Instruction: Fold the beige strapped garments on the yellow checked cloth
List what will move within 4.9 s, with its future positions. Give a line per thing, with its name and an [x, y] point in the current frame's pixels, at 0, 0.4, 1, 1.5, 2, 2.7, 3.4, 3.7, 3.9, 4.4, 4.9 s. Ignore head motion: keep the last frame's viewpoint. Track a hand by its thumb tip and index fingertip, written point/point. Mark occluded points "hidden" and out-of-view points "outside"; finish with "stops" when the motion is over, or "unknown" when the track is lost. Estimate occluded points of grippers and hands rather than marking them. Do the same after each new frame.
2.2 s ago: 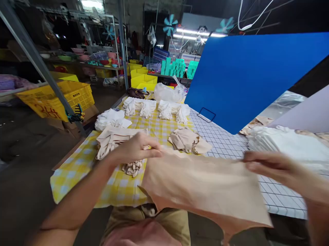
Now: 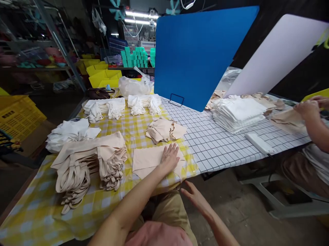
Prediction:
left hand: [178, 158]/[177, 148] [183, 161]/[178, 148] [184, 168]/[185, 159] [184, 174]/[187, 174] [182, 171]/[185, 174] [184, 176]/[186, 178] [179, 157]/[180, 164] [176, 168]/[176, 172] [170, 166]/[172, 165] [168, 163]/[169, 162] [173, 164]/[173, 165]
right hand: [181, 189]/[180, 183] [186, 189]/[190, 200] [204, 179]/[200, 181] [196, 150]/[194, 152] [187, 166]/[186, 166] [189, 149]/[190, 151] [180, 163]/[181, 168] [176, 168]/[179, 174] [175, 166]/[178, 172] [173, 161]/[177, 168] [172, 163]/[176, 166]

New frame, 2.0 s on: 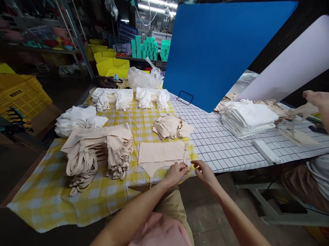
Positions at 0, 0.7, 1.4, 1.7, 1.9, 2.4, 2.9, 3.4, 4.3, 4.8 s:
left hand: [187, 169]/[190, 172] [189, 174]/[190, 176] [187, 156]/[187, 162] [182, 165]/[182, 169] [176, 162]/[178, 162] [173, 159]/[174, 159] [179, 162]/[179, 163] [174, 161]/[174, 160] [175, 157]/[175, 157] [175, 157]/[174, 158]
right hand: [194, 165]/[192, 164] [196, 148]/[197, 151] [188, 161]/[188, 166] [183, 165]/[186, 172] [181, 163]/[183, 169] [179, 159]/[182, 165] [179, 160]/[181, 164] [179, 158]/[179, 161] [179, 155]/[178, 159] [177, 155]/[176, 159]

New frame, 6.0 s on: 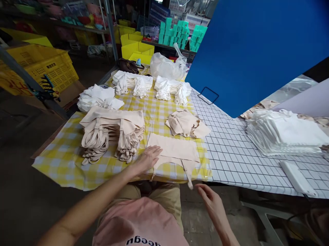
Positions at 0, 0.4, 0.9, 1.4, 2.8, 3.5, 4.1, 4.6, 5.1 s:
left hand: [158, 159]/[164, 152] [155, 173]/[161, 165] [154, 177]/[161, 166] [157, 181]/[162, 165] [159, 162]/[157, 168] [162, 156]/[163, 155] [163, 151]/[162, 153] stops
right hand: [193, 190]/[191, 190] [146, 186]/[146, 189] [166, 196]/[163, 195] [176, 167]/[171, 153] [163, 165]/[159, 166] [166, 152]/[167, 156] [164, 147]/[163, 151] [165, 147]/[163, 151] [167, 151]/[167, 153]

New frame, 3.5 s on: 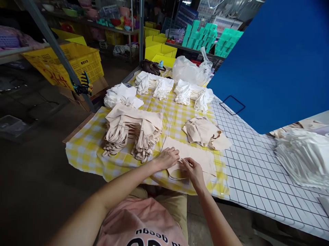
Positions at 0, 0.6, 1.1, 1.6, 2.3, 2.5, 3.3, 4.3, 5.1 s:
beige strapped garment: [189, 156] [188, 155] [189, 155] [189, 155] [188, 158] [189, 158] [188, 159] [189, 169] [193, 168]
left hand: [177, 161]/[177, 161] [178, 157]/[176, 158] [178, 157]/[177, 157] [179, 156]/[178, 157] [163, 158]/[168, 159] [170, 158]/[175, 153] [169, 142]/[166, 139] unknown
right hand: [182, 159]/[182, 163] [180, 153]/[177, 157] [180, 154]/[178, 157] [182, 157]/[181, 160] [176, 199]/[174, 190] [196, 184]/[192, 182] [206, 153]/[209, 157] [214, 188]/[212, 188] [227, 182]/[222, 181]

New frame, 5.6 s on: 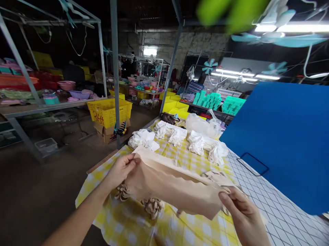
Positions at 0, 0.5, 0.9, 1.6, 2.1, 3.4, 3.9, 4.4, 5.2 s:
beige strapped garment: [175, 186] [152, 161] [154, 160] stops
beige strapped garment: hidden hidden hidden [215, 184] [221, 189] [227, 206] [233, 222] outside outside
left hand: [142, 160]/[139, 167] [140, 145]/[137, 149] [140, 145]/[139, 148] [150, 150]/[149, 146] [199, 204]/[201, 196] [230, 198]/[220, 197] [220, 208]/[210, 209] [212, 204]/[205, 199] [184, 207]/[187, 209]
right hand: [221, 193]/[218, 198] [172, 155]/[176, 162] [176, 158]/[175, 162] [216, 183]/[217, 181] [233, 194]/[234, 197] [242, 190]/[243, 197] [259, 207]/[258, 216] outside [238, 242]/outside

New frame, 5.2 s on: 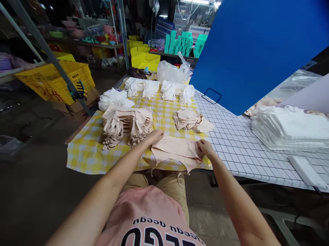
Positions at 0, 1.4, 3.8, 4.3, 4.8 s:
beige strapped garment: [177, 150] [177, 142] [178, 135] [178, 135] [180, 138]
left hand: [162, 136]/[164, 137] [157, 130]/[157, 131] unknown
right hand: [196, 140]/[197, 145] [196, 139]/[198, 140] [195, 150]/[190, 146] [197, 151]/[192, 147] [205, 148]/[202, 147]

